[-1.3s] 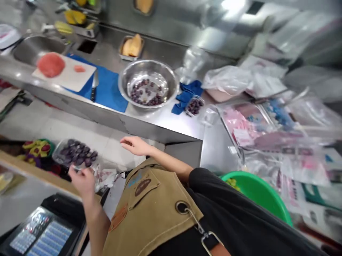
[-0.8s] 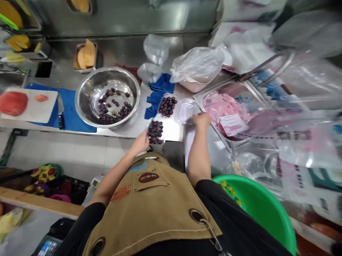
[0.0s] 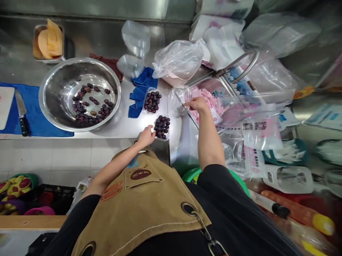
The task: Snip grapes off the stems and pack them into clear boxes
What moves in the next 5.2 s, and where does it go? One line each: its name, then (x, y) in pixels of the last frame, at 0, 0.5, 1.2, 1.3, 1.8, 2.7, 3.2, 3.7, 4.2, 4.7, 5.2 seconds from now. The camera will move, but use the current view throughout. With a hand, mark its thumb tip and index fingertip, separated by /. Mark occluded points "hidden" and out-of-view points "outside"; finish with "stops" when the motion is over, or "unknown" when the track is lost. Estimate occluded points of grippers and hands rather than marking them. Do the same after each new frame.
clear plastic box of purple grapes: (162, 127) (169, 120) stops
clear plastic box: (181, 99) (164, 96) (12, 117) (15, 115) (25, 115) (27, 108) (50, 109) outside (7, 124) (23, 122) (21, 122)
handful of purple grapes: hidden hidden hidden hidden (86, 116) (62, 98) (39, 103) (77, 105) (77, 105) (80, 108) (75, 112)
left hand: (153, 132)/(153, 127) (149, 121)/(152, 119) (19, 125)/(48, 109) (22, 121)/(50, 108) (32, 117)/(57, 109) (33, 115)/(57, 106) (54, 115)/(72, 106) outside/(25, 116) (11, 136)/(35, 120) (32, 128)/(50, 117) (32, 126)/(50, 116)
right hand: (181, 105)/(188, 104) (164, 100)/(165, 98) (98, 108)/(108, 100) (97, 112)/(107, 105) (83, 112)/(87, 117) (63, 93)/(68, 97) (52, 100)/(49, 100) (92, 103)/(94, 103) (88, 110)/(89, 111) (76, 111)/(80, 100) (78, 120)/(80, 115)

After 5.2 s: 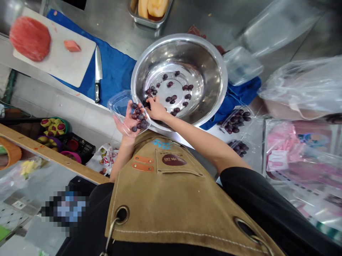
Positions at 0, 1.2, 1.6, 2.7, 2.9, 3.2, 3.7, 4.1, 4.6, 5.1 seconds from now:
clear plastic box: (129, 114) (142, 112) (144, 111) (140, 113) (139, 112) (135, 111) (142, 113) (148, 114) (139, 111) (141, 110)
handful of purple grapes: (149, 102) (161, 100) hidden hidden hidden (161, 110) (173, 104) (171, 110) (169, 115) (168, 118)
left hand: (117, 109)/(132, 101) (124, 109)/(144, 101) (128, 106)/(148, 98) (121, 108)/(142, 97) (120, 108)/(140, 97) (118, 106)/(139, 98) (125, 108)/(143, 100) (129, 109)/(151, 103) (122, 106)/(143, 98) (123, 106)/(145, 98)
right hand: (146, 109)/(146, 103) (162, 91)/(152, 83) (181, 77)/(170, 74) (150, 112)/(152, 108) unknown

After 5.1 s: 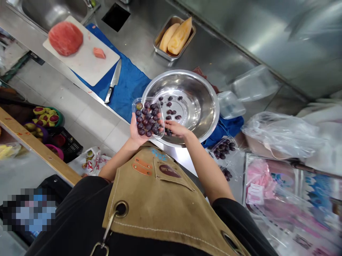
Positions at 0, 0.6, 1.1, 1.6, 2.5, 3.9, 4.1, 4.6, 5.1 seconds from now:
clear plastic box: (148, 118) (162, 124) (160, 129) (142, 143) (2, 255) hidden hidden hidden outside
handful of purple grapes: (169, 131) (178, 118) (198, 131) (156, 140) hidden hidden hidden hidden hidden
left hand: (133, 110)/(153, 108) (148, 115)/(166, 117) (147, 122)/(169, 122) (124, 143)/(140, 139) outside (105, 161)/(104, 157) (117, 155)/(116, 151) (121, 154)/(121, 150) (97, 174)/(96, 167)
right hand: (158, 123)/(163, 126) (169, 117)/(169, 111) (191, 129)/(188, 122) (146, 148)/(141, 134) (87, 185)/(95, 176) (185, 97)/(185, 95) (163, 110)/(162, 104) (154, 121)/(155, 116) (113, 133)/(118, 124)

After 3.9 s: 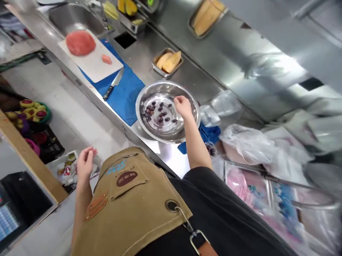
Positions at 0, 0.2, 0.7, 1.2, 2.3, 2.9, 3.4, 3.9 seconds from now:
left hand: (92, 149)/(91, 147) (106, 145)/(104, 144) (109, 146)/(110, 145) (80, 162)/(80, 156) outside outside outside outside
right hand: (174, 101)/(173, 101) (155, 112)/(154, 107) (146, 121)/(147, 117) (107, 119)/(113, 114) (34, 193)/(50, 184) outside outside outside

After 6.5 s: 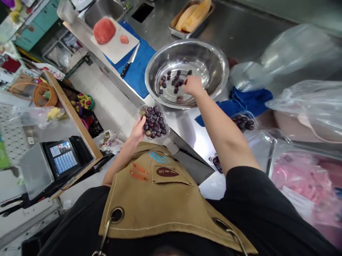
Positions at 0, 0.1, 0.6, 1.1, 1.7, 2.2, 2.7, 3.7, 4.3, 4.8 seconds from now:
clear plastic box: (153, 122) (158, 120) (187, 134) (197, 137) (210, 141) (207, 127) stops
clear plastic box: hidden hidden hidden hidden (298, 159) (180, 85) (149, 75) (152, 75) (154, 66) (156, 67)
left hand: (147, 115)/(147, 114) (154, 117)/(152, 114) (190, 132)/(186, 125) (199, 127)/(196, 125) (210, 131)/(212, 127) (174, 85)/(173, 78) (145, 75)/(146, 70) (147, 68)/(147, 68) (148, 54)/(151, 60) (149, 56)/(152, 62)
right hand: (180, 78)/(181, 85) (182, 84)/(182, 86) (196, 129)/(195, 127) (224, 139)/(224, 137) (287, 167)/(278, 164) (189, 85)/(192, 88) (181, 75)/(189, 74) (156, 75)/(159, 83) (172, 57)/(172, 58) (174, 82)/(180, 81)

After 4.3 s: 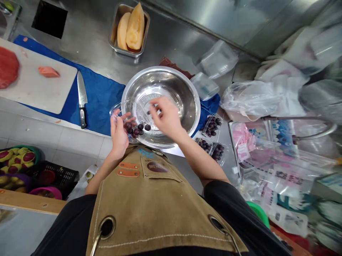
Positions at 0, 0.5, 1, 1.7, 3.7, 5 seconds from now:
clear plastic box: (131, 119) (133, 118) (132, 120) (137, 121) hidden (232, 172)
right hand: (150, 106)/(146, 102) (146, 109)/(150, 104) (143, 131)/(142, 129) (155, 111)/(156, 112) (192, 156)/(191, 149) (226, 178)/(227, 176)

